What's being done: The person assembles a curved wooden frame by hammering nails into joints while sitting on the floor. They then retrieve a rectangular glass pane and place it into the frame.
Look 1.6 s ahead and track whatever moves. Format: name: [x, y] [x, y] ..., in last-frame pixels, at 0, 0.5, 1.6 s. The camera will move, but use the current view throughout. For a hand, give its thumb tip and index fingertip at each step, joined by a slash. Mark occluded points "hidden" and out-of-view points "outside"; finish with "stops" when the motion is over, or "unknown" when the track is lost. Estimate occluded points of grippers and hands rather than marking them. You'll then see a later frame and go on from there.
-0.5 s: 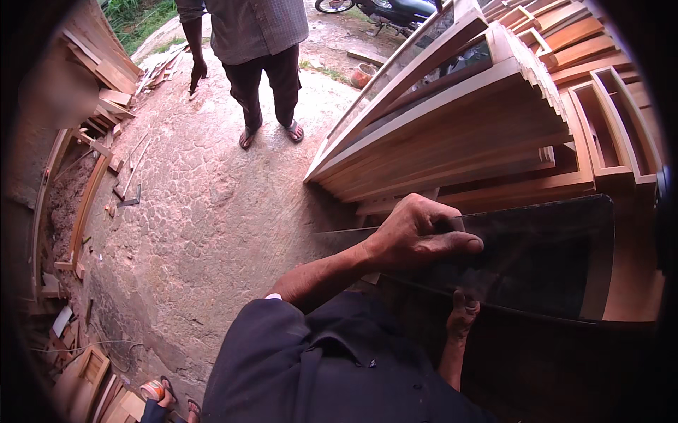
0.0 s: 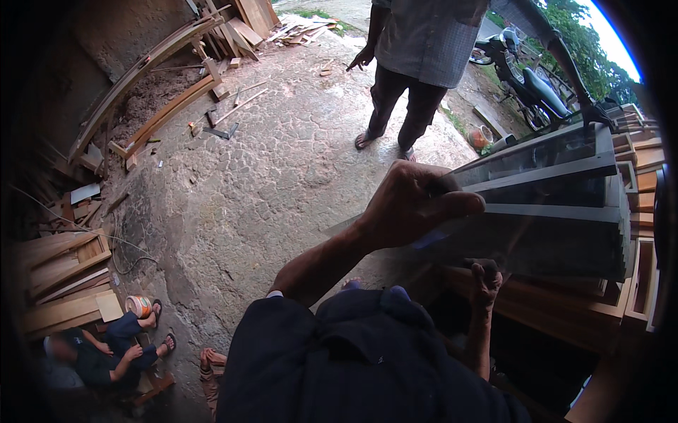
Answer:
rectangular tinted glass pane: [498, 219] [309, 74] [111, 96]
left hand: [464, 204]/[455, 208] [232, 65]/[246, 86] [44, 94]/[51, 88]
right hand: [474, 265]/[473, 265] [349, 143]/[351, 147] [187, 103]/[193, 109]

